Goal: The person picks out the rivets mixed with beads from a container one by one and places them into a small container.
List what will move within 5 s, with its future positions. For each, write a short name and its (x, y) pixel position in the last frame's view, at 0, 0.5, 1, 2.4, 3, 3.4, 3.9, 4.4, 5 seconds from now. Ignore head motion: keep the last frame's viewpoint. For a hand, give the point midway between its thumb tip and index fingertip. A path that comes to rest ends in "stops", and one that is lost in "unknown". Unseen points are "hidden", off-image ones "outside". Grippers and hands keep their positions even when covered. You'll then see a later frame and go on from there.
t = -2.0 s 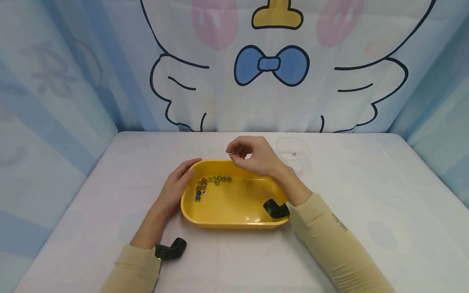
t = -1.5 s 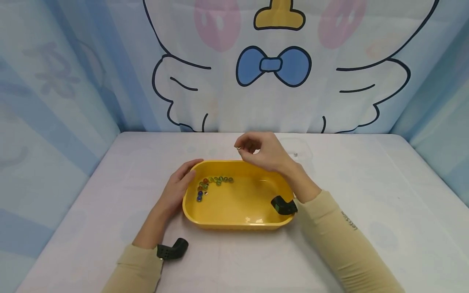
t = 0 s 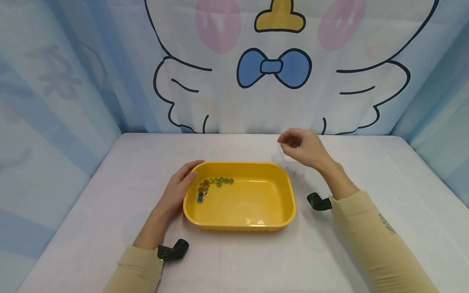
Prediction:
small silver rivet: (280, 143) (288, 146) (290, 145) hidden hidden hidden hidden hidden hidden
right hand: (282, 144) (290, 147) (291, 146) (264, 134) (243, 141) (233, 149) (226, 160) (223, 167) (218, 182)

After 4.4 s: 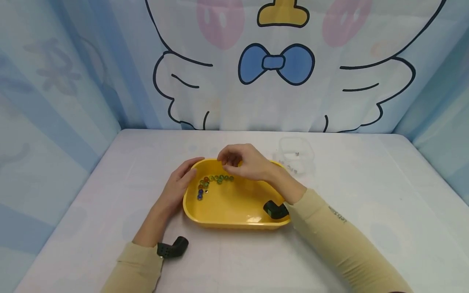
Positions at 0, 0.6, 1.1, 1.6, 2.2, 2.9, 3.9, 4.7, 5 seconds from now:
small silver rivet: (206, 191) (206, 191) (206, 191) (206, 191) hidden hidden (217, 197) (218, 189) (221, 182)
right hand: (224, 164) (218, 180) (216, 187) (212, 193) (214, 197) (211, 198) (219, 197) (220, 189) (221, 183)

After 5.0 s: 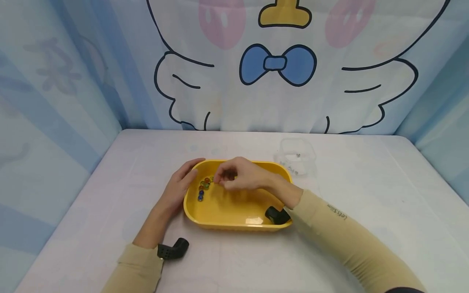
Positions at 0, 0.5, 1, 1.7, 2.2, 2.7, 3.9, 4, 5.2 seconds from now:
small silver rivet: (221, 183) (224, 171) (231, 158) (242, 144) (254, 137) (271, 132) (294, 144) (295, 145) hidden
right hand: (222, 183) (225, 173) (231, 159) (243, 146) (256, 140) (272, 135) (295, 145) (296, 146) (294, 140)

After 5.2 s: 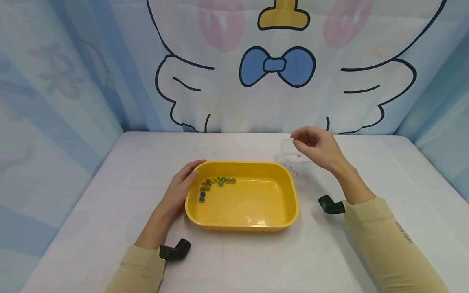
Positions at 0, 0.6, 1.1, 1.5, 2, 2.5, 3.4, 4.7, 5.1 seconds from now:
right hand: (294, 140) (285, 132) (272, 124) (257, 126) (238, 137) (228, 150) (221, 170) (215, 186) (213, 188)

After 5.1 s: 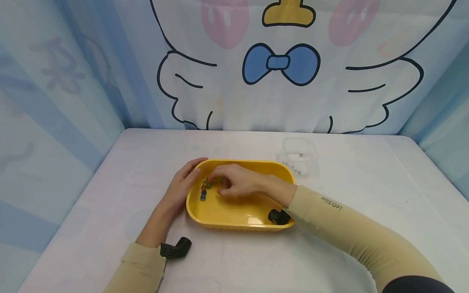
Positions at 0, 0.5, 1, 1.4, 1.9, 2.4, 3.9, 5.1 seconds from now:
right hand: (215, 187) (216, 188) (214, 190) (214, 191) (212, 187) (209, 178) (211, 197) (216, 193)

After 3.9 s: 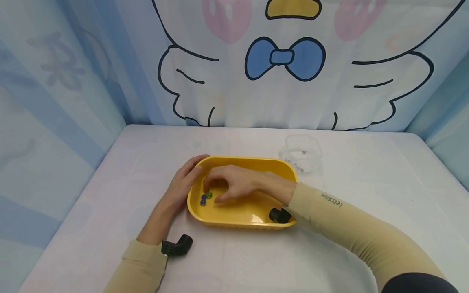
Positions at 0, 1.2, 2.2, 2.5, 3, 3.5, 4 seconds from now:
small silver rivet: hidden hidden (218, 191) (220, 184) (219, 174) (220, 164) (229, 153)
right hand: (212, 195) (218, 191) (220, 190) (220, 186) (220, 175) (221, 166) (230, 154)

